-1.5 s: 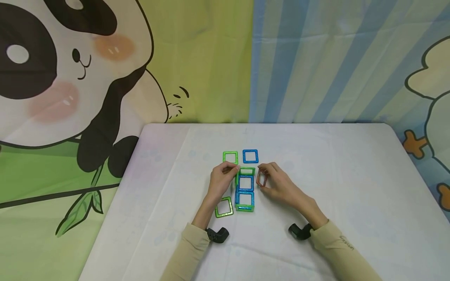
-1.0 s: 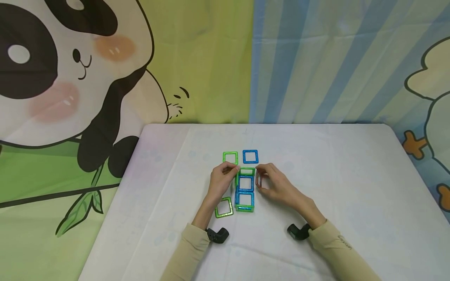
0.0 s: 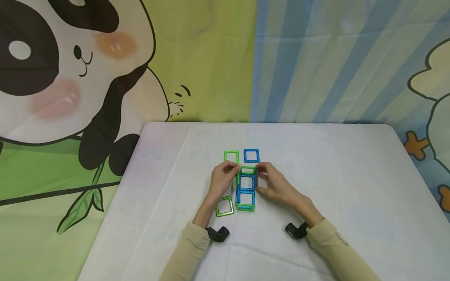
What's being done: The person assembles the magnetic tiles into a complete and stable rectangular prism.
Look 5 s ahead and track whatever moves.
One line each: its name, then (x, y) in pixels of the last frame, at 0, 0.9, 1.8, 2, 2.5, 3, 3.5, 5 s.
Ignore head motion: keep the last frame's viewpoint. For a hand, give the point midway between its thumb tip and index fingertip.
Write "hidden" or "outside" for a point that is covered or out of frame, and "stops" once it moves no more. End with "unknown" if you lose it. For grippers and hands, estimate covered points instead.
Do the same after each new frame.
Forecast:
blue square magnetic tile: (252, 155) (252, 155) (251, 156) (252, 156) (256, 158) (264, 161) (266, 164) (267, 180)
right hand: (255, 178) (255, 164) (248, 157) (248, 157) (254, 160) (261, 161) (262, 164) (267, 182)

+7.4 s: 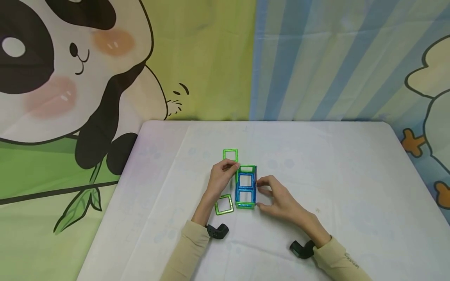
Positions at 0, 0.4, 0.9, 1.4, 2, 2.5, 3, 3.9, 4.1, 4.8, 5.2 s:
blue and green magnetic tile box: (246, 187) (246, 186) (248, 185) (251, 182) (252, 178) stops
orange square magnetic tile: (256, 176) (256, 175) (255, 173) (249, 168) stops
blue square magnetic tile: (255, 194) (255, 193) (259, 191) (261, 182) (261, 173) (262, 171) stops
left hand: (238, 165) (238, 164) (237, 165) (234, 169) (234, 170) (235, 170) (236, 172) (238, 177) (239, 177) (227, 159) (230, 155)
right hand: (257, 195) (254, 194) (258, 191) (264, 185) (265, 176) (265, 172) (266, 174) (269, 178) stops

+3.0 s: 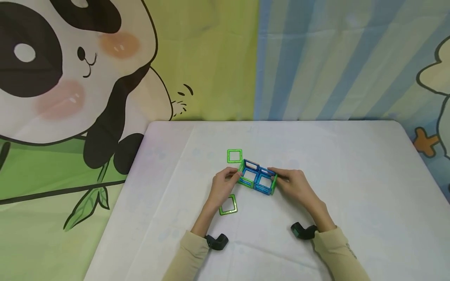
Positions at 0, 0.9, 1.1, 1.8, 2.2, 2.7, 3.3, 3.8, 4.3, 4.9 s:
green square magnetic tile: (235, 156) (235, 156) (235, 156) (235, 156) (236, 156) (234, 156) (229, 154) (235, 153) (248, 160) (265, 170)
left hand: (239, 172) (242, 177) (242, 177) (231, 160) (234, 155) (230, 158) (229, 155) (235, 155) (248, 162) (267, 172)

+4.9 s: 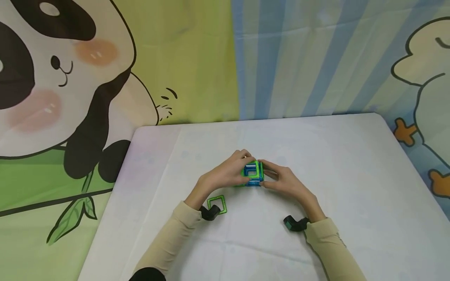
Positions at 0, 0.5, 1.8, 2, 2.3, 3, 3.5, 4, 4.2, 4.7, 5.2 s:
green square magnetic tile: (217, 205) (217, 205) (217, 205) (217, 205) (217, 205) (217, 205) (219, 204) (219, 204) (219, 204) (221, 200) (222, 190)
left hand: (252, 171) (257, 172) (257, 170) (256, 170) (243, 170) (222, 200) (219, 206) (216, 207) (216, 207) (218, 202) (224, 191)

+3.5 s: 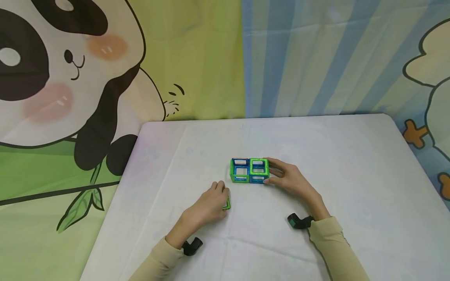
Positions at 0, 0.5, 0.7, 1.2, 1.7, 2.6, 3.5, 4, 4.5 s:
green square magnetic tile: (224, 201) (223, 201) (223, 200) (226, 196) (227, 186) (240, 167) stops
left hand: (223, 203) (220, 203) (220, 203) (222, 198) (228, 188) (242, 170) (244, 166) (243, 166) (235, 167)

